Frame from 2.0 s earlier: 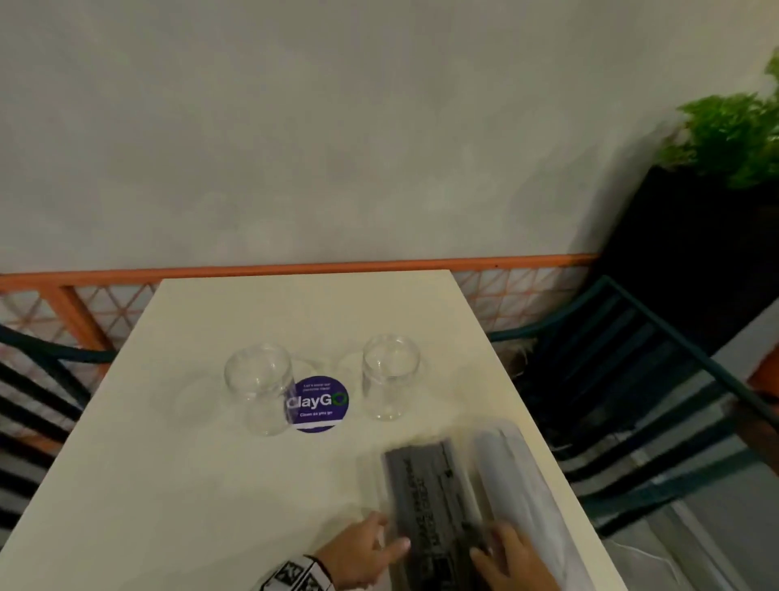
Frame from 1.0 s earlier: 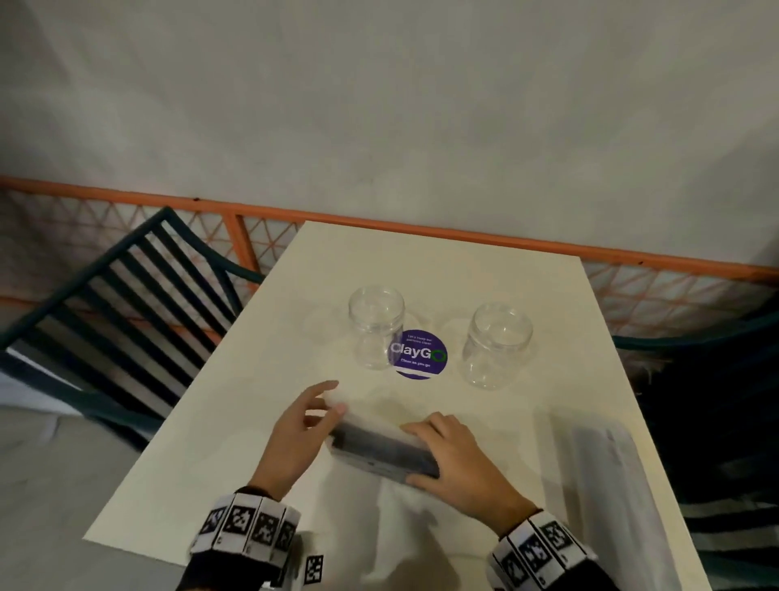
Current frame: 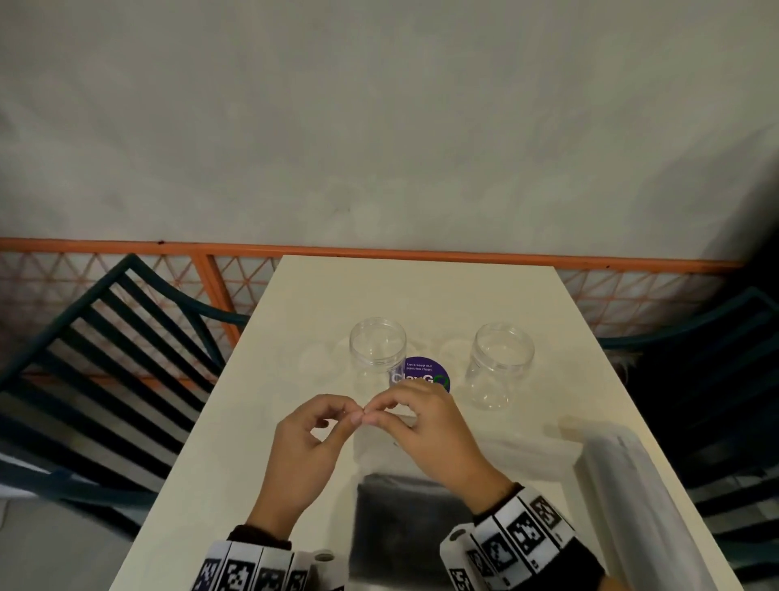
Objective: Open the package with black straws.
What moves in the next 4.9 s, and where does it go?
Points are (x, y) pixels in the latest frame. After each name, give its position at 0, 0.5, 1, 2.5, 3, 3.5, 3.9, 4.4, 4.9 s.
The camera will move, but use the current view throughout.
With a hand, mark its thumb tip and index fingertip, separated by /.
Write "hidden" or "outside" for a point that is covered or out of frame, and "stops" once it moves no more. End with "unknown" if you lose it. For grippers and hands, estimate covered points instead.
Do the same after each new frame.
frosted plastic bag with black print: (408, 509) (405, 485) (392, 466) (393, 468) (394, 445) (396, 418) (394, 437) (388, 442) (399, 435)
bundle of black straws: (404, 534) (409, 526) (394, 511) (393, 511) (388, 492) (393, 421) (387, 466) (384, 467) (396, 460)
left hand: (359, 414)/(362, 414) (321, 404)/(322, 406) (293, 389)/(295, 384) (326, 439)/(329, 414) (327, 383)/(331, 384) (327, 379)/(341, 386) (330, 410)/(343, 399) (329, 415)/(320, 400) (345, 421)/(360, 430)
right hand: (363, 414)/(363, 413) (432, 412)/(433, 412) (502, 415)/(502, 418) (463, 420)/(460, 403) (451, 394)/(456, 383) (465, 388)/(452, 392) (486, 414)/(471, 390) (484, 396)/(476, 387) (445, 425)/(425, 414)

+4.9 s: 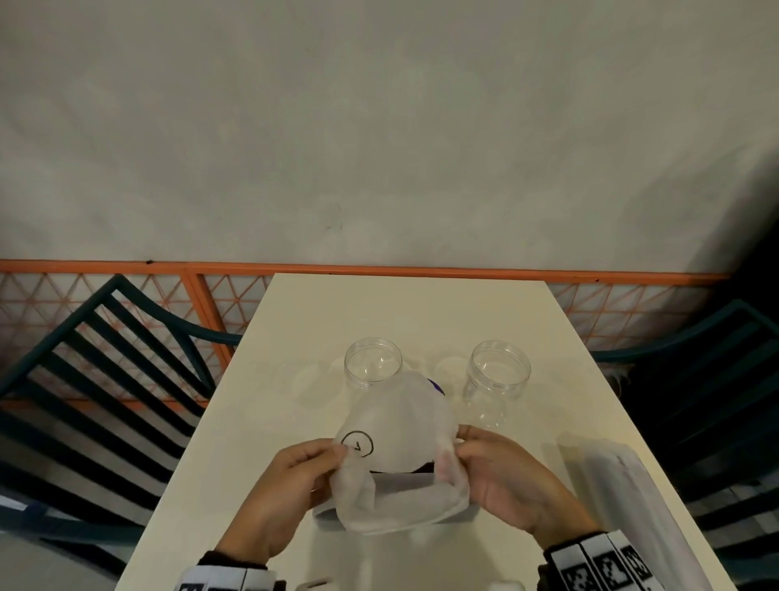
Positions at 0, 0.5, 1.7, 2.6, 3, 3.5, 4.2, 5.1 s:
frosted plastic bag with black print: (398, 463) (396, 472) (402, 469) (395, 473) (405, 473) (375, 475) (395, 479) (394, 473)
bundle of black straws: (396, 490) (393, 481) (402, 478) (394, 486) (405, 487) (375, 488) (392, 472) (394, 469)
left hand: (342, 451)/(358, 459) (345, 454)/(353, 442) (321, 456)/(353, 459) (332, 460)/(329, 460) (328, 455)/(310, 460) (303, 455)/(292, 452) (330, 490)/(345, 453) (326, 488)/(315, 473)
right hand: (446, 452)/(424, 440) (470, 455)/(478, 431) (481, 456)/(489, 447) (459, 450)/(457, 441) (489, 462)/(488, 446) (446, 470)/(452, 466) (466, 446)/(490, 445) (469, 444)/(463, 465)

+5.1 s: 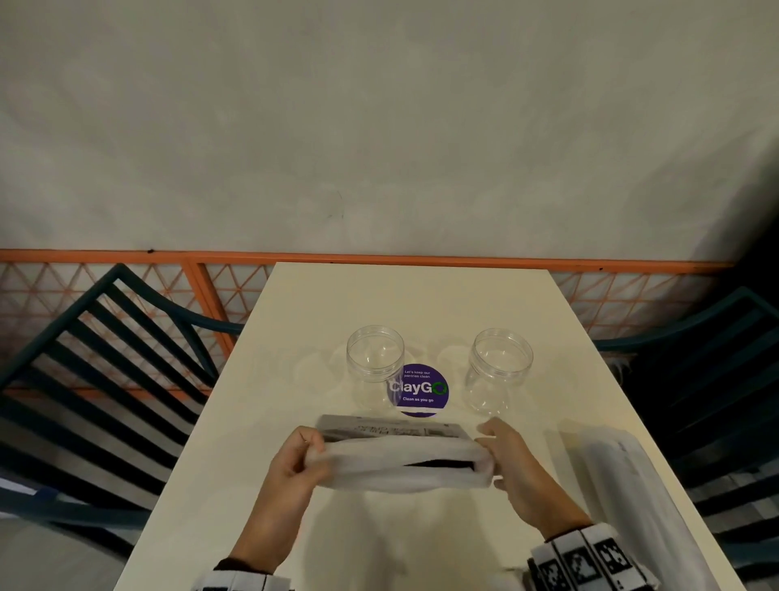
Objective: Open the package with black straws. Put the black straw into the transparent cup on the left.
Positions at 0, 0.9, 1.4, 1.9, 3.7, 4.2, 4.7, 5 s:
frosted plastic bag with black print: (397, 457) (399, 478) (386, 463) (394, 463) (387, 465) (393, 465) (389, 471) (388, 475)
bundle of black straws: (397, 453) (399, 483) (387, 459) (390, 450) (378, 462) (390, 468) stops
left hand: (329, 471)/(318, 458) (330, 478)/(308, 474) (316, 459)/(345, 463) (329, 470)/(353, 411) (350, 455)/(338, 382) (334, 452)/(332, 454) (331, 440)/(322, 456) (338, 457)/(340, 456)
right hand: (471, 429)/(465, 450) (478, 457)/(490, 451) (433, 447)/(437, 451) (448, 429)/(450, 417) (403, 458)/(383, 440) (408, 459)/(409, 441) (414, 457)/(411, 438) (408, 468)/(407, 437)

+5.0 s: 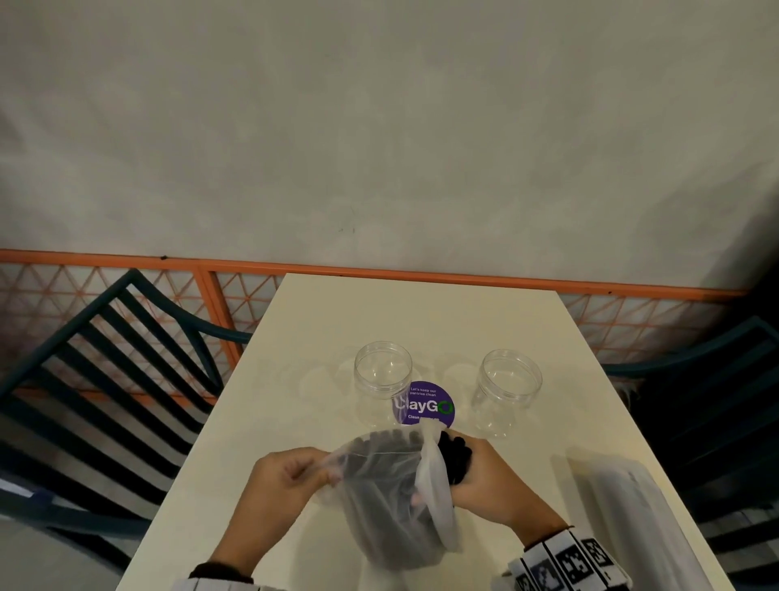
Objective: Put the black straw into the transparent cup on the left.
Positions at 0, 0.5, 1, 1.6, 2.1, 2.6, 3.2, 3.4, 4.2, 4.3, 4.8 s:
frosted plastic bag with black print: (396, 497) (395, 495) (379, 500) (380, 502) (376, 510) (388, 506) (406, 495) (398, 488) (400, 479) (396, 476) (406, 489)
bundle of black straws: (402, 494) (407, 491) (412, 479) (396, 464) (396, 468) (395, 465) (402, 459) (392, 440) (387, 422) (387, 418) (397, 429)
left hand: (346, 476)/(347, 475) (370, 483)/(369, 455) (359, 470)/(364, 458) (347, 437)/(359, 442) (344, 439)/(357, 457) (360, 473)/(340, 446) (378, 468)/(349, 453) (365, 454)/(340, 450) (376, 454)/(355, 457) (385, 458)/(364, 460) (399, 469)/(401, 465)
right hand: (415, 490)/(415, 458) (406, 486)/(407, 451) (400, 486)/(408, 430) (376, 498)/(394, 415) (386, 532)/(395, 420) (398, 536)/(395, 443) (434, 460)/(426, 441) (429, 456)/(432, 417) (416, 473)/(421, 450) (412, 475)/(421, 450) (429, 467)/(435, 458)

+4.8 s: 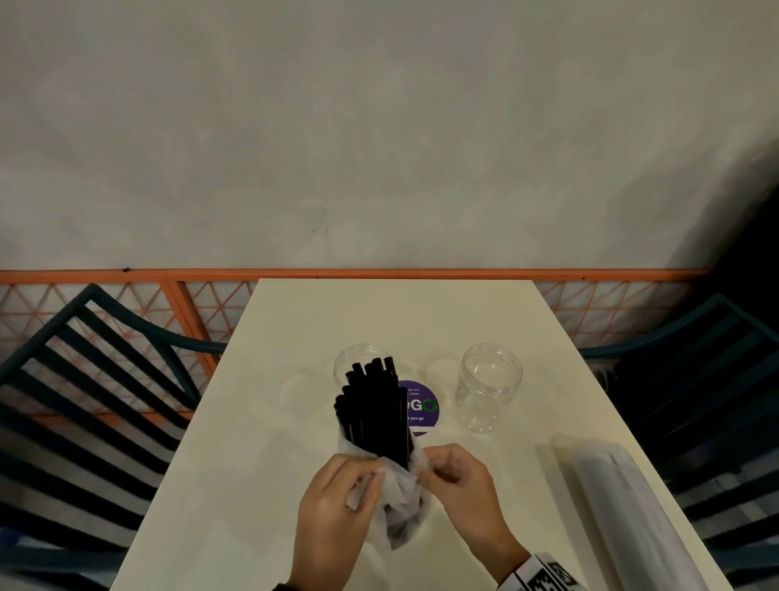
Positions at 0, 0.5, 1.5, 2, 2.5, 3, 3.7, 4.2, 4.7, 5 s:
frosted plastic bag with black print: (392, 497) (405, 498) (405, 508) (460, 318) (429, 291) (394, 275) (386, 309) (351, 245) (350, 366) (360, 426)
bundle of black straws: (379, 436) (392, 441) (396, 449) (418, 336) (403, 330) (382, 329) (374, 353) stops
left hand: (383, 479)/(385, 474) (401, 498)/(405, 496) (411, 443)/(414, 415) (359, 340)/(363, 305) (397, 367)/(351, 337) (375, 370)/(340, 346) (357, 346)/(362, 315) (328, 298)/(325, 291) (285, 394)/(282, 393) (270, 474)/(267, 469)
right hand: (415, 471)/(420, 462) (418, 480)/(418, 450) (407, 508)/(407, 462) (457, 320)/(448, 309) (425, 327)/(401, 306) (388, 332)/(366, 318) (382, 359)/(388, 302) (405, 333)/(437, 281) (414, 353)/(410, 331) (440, 410)/(432, 392)

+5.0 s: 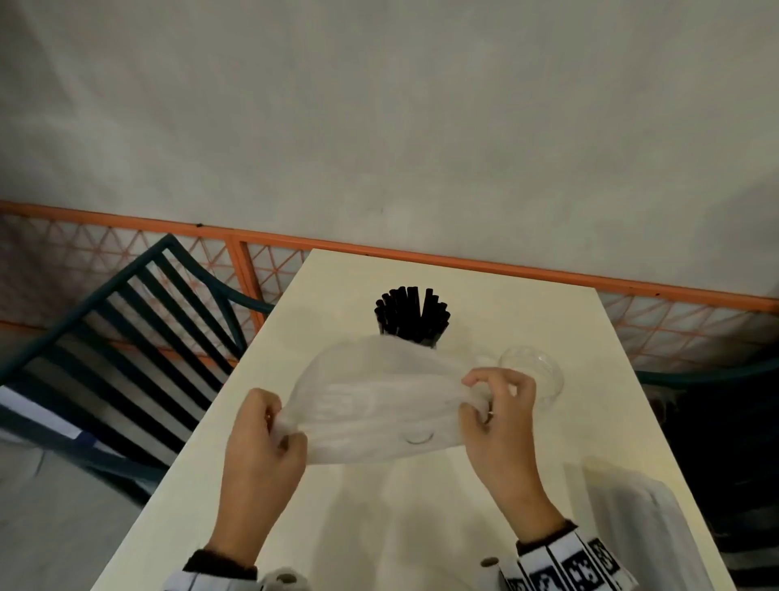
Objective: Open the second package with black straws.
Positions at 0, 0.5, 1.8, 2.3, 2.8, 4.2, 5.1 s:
frosted plastic bag with black print: (377, 405) (413, 550) (298, 514) (301, 536) (323, 523) stops
black-zip frosted package of straws: (645, 530) (645, 530) (645, 530) (645, 530) (664, 590) (536, 588) (503, 552)
left hand: (288, 432)/(285, 427) (382, 590)/(366, 554) (234, 561)/(219, 554) (285, 566)/(270, 523) (312, 556)/(329, 511) (511, 515)/(515, 515) (407, 450)/(419, 458)
right hand: (463, 406)/(456, 385) (440, 538)/(447, 525) (315, 571)/(341, 502) (341, 562)/(339, 569) (648, 590)/(660, 567) (522, 529)/(510, 503) (664, 523)/(681, 527)

